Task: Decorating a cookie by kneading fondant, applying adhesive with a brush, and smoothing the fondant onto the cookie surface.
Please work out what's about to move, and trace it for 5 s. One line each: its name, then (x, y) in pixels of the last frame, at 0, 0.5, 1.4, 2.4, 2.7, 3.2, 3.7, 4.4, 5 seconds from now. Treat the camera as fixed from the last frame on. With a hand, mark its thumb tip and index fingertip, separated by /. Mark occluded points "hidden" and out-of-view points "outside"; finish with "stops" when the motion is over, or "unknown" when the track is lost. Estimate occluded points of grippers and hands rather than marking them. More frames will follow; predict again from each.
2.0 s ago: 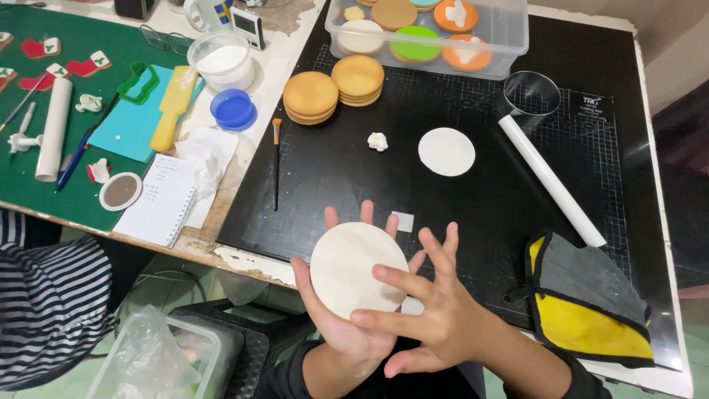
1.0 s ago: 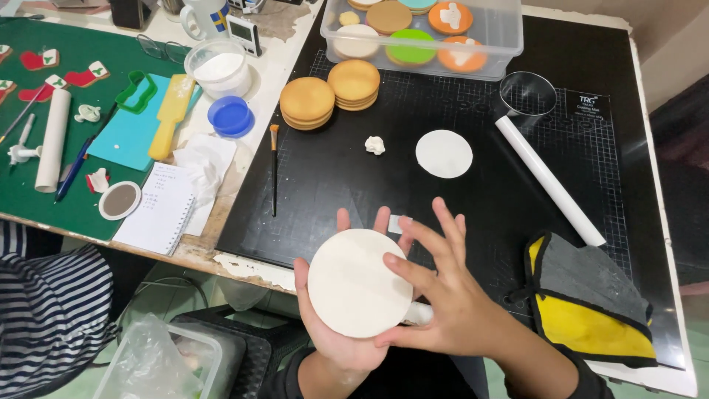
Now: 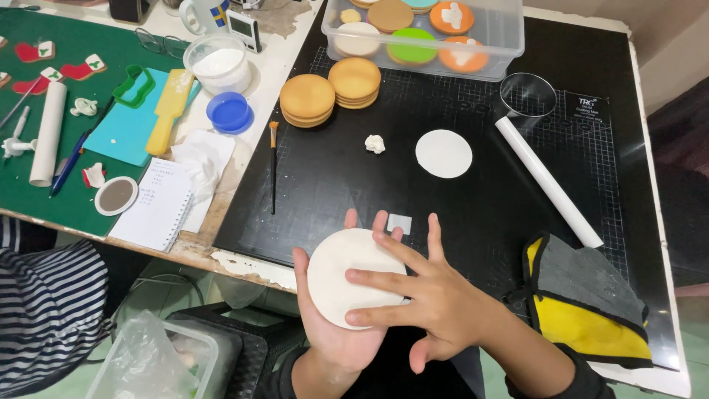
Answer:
round cookie covered with white fondant: (357, 278) (355, 282) (360, 289) (352, 287) (357, 290) (357, 280) (366, 284) (373, 288) (379, 284)
left hand: (296, 249)/(353, 212) (295, 251)/(354, 215) (297, 254)/(357, 213) (295, 249)/(354, 208) (302, 245)/(372, 210) (318, 246)/(335, 205) (316, 241)/(371, 208) (321, 244)/(386, 211) (331, 242)/(391, 212)
right hand: (422, 373)/(351, 323) (419, 388)/(348, 329) (393, 340)/(396, 256) (374, 343)/(376, 268) (417, 312)/(425, 234) (353, 351)/(353, 299) (400, 332)/(401, 259) (388, 347)/(364, 273) (364, 346)/(353, 271)

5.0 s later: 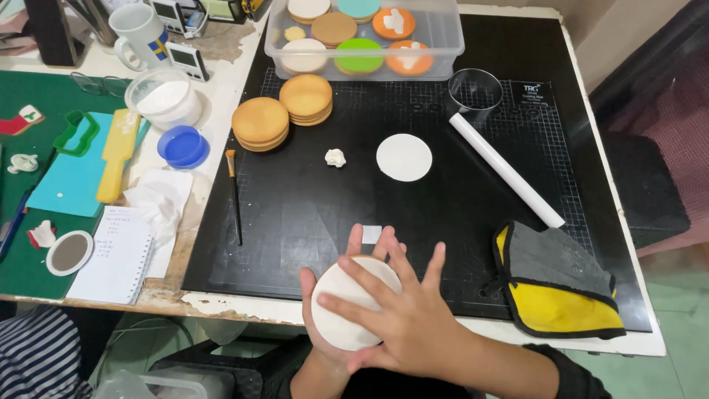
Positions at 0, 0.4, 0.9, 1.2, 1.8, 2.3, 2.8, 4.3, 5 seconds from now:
round cookie covered with white fondant: (356, 303) (353, 300) (349, 293) (351, 289) (351, 287) (350, 284) (346, 282) (338, 304) (337, 298)
left hand: (301, 268)/(358, 227) (299, 267)/(353, 225) (297, 264)/(345, 221) (298, 267)/(333, 225) (300, 269)/(331, 226) (301, 266)/(328, 225) (292, 270)/(314, 228) (279, 277)/(320, 236) (281, 281)/(320, 242)
right hand: (350, 369)/(328, 293) (341, 364)/(324, 295) (359, 347)/(353, 270) (363, 361)/(337, 289) (373, 363)/(337, 295) (373, 368)/(337, 304) (370, 378)/(341, 330) (375, 342)/(375, 266) (390, 386)/(334, 324)

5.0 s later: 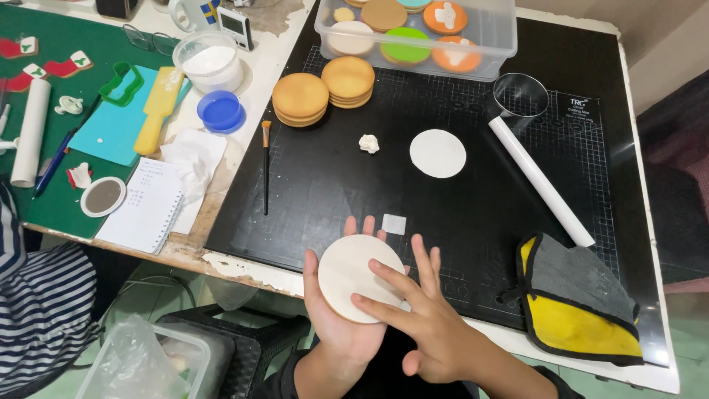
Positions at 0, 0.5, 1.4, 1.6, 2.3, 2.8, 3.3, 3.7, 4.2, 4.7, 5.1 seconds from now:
round cookie covered with white fondant: (361, 278) (360, 276) (375, 288) (366, 287) (368, 285) (370, 280) (367, 274) (391, 263) (394, 200) (439, 110) (435, 95)
left hand: (310, 252)/(351, 221) (309, 251)/(350, 217) (328, 246)/(375, 217) (311, 250)/(381, 216) (310, 252)/(375, 216) (309, 252)/(373, 214) (310, 250)/(373, 210) (338, 237)/(399, 206) (355, 228)/(335, 165) (385, 97)/(344, 68) (382, 86)/(343, 46)
right hand: (411, 369)/(356, 302) (416, 356)/(358, 307) (405, 337)/(414, 246) (383, 342)/(396, 277) (423, 305)/(429, 242) (381, 349)/(349, 288) (387, 358)/(370, 285) (375, 316)/(368, 257) (445, 179)/(396, 182) (477, 87)/(449, 95) (471, 64)/(451, 78)

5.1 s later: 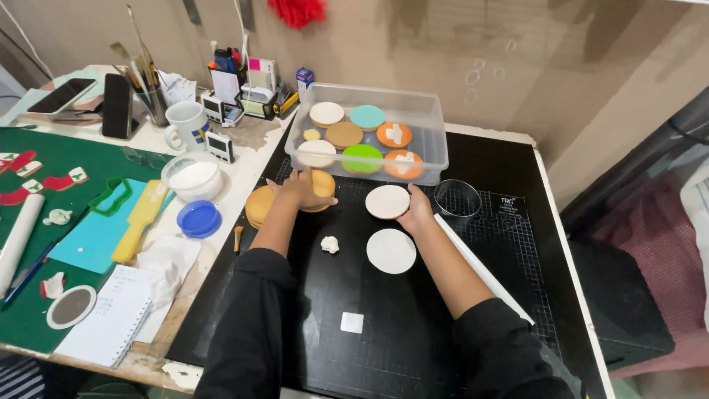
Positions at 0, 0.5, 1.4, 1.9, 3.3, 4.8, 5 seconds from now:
round cookie covered with white fondant: (388, 202) (383, 207) (376, 214) stops
plain round golden cookie: (317, 185) (328, 184) outside outside (268, 303) (304, 375) (308, 375)
black-handled brush with orange bristles: (237, 246) (237, 246) (237, 273) (238, 207) (299, 329) (378, 362) (356, 361)
left hand: (338, 200)/(307, 167) (348, 212)/(328, 163) outside outside (209, 307)/(260, 280) (231, 365)/(298, 338) (234, 364)/(304, 338)
right hand: (413, 179)/(400, 187) (393, 191)/(404, 189) (244, 277)/(224, 285) (221, 214)/(221, 212) (309, 345)/(306, 339) (389, 352)/(398, 354) (380, 358)/(389, 358)

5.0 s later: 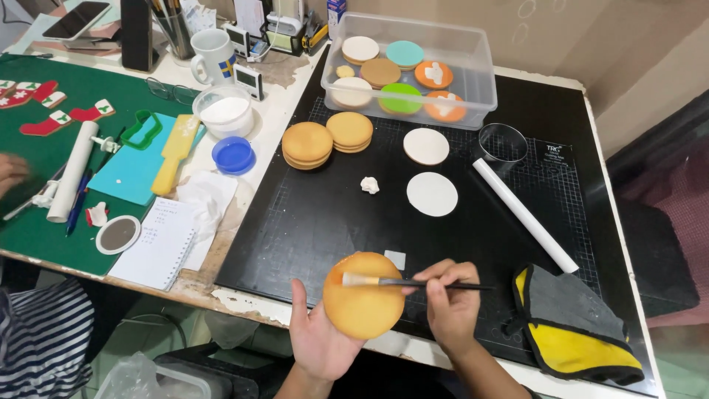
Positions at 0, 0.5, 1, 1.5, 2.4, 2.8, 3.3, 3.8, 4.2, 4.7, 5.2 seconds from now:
plain round golden cookie: (363, 295) (370, 294) (355, 288) (345, 281) (346, 281) (359, 289) (348, 295) (349, 292) (346, 293) (337, 286) (355, 287)
black-handled brush with orange bristles: (412, 283) (446, 268) (471, 272) (445, 323) (400, 335) (398, 332) (433, 316) (460, 310) (446, 301) (427, 322) (457, 299)
left hand: (294, 281)/(361, 260) (303, 277)/(371, 263) (292, 274)/(347, 256) (282, 274)/(338, 253) (276, 277)/(337, 252) (289, 281)/(350, 259) (280, 287)/(341, 260) (280, 287)/(341, 261) (275, 285)/(339, 261) (266, 286)/(325, 254) (285, 283)/(347, 259)
right hand: (440, 278)/(448, 279) (456, 260)/(463, 261) (492, 281)/(504, 274) (451, 354)/(459, 360) (414, 361)/(425, 365) (421, 348)/(431, 353) (445, 344)/(454, 349) (475, 327)/(492, 329) (466, 317)/(481, 314) (442, 353)/(453, 359) (479, 304)/(497, 300)

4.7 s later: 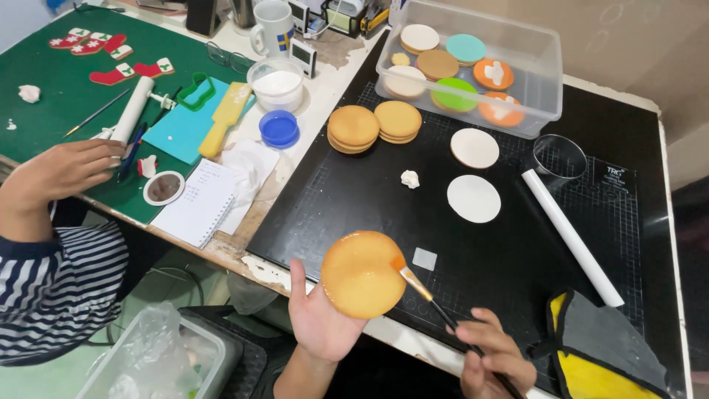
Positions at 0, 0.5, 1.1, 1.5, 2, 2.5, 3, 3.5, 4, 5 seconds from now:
plain round golden cookie: (363, 274) (380, 278) (400, 291) (400, 296) (378, 279) (382, 282) (300, 275) (221, 298) (305, 273) (434, 263)
black-handled brush with orange bristles: (454, 327) (489, 309) (463, 280) (507, 269) (482, 310) (462, 280) (360, 194) (294, 203) stops
small square translucent scraper: (424, 259) (424, 259) (424, 259) (424, 259) (424, 259) (424, 259) (424, 259) (424, 259) (425, 254) (501, 181)
left hand: (294, 262)/(356, 241) (312, 262)/(377, 249) (333, 263)/(398, 256) (331, 263)/(399, 257) (308, 262)/(372, 247) (314, 263)/(377, 249) (239, 281)/(287, 249) (166, 323)/(200, 284) (259, 267)/(286, 251) (428, 230)/(425, 213)
right hand: (462, 361)/(474, 369) (510, 319)/(530, 318) (494, 279)/(502, 280) (540, 263)/(548, 264) (507, 306)/(516, 306) (484, 283)/(490, 281) (373, 209)/(368, 203) (293, 224)/(270, 208) (416, 271)/(424, 250) (498, 177)/(497, 175)

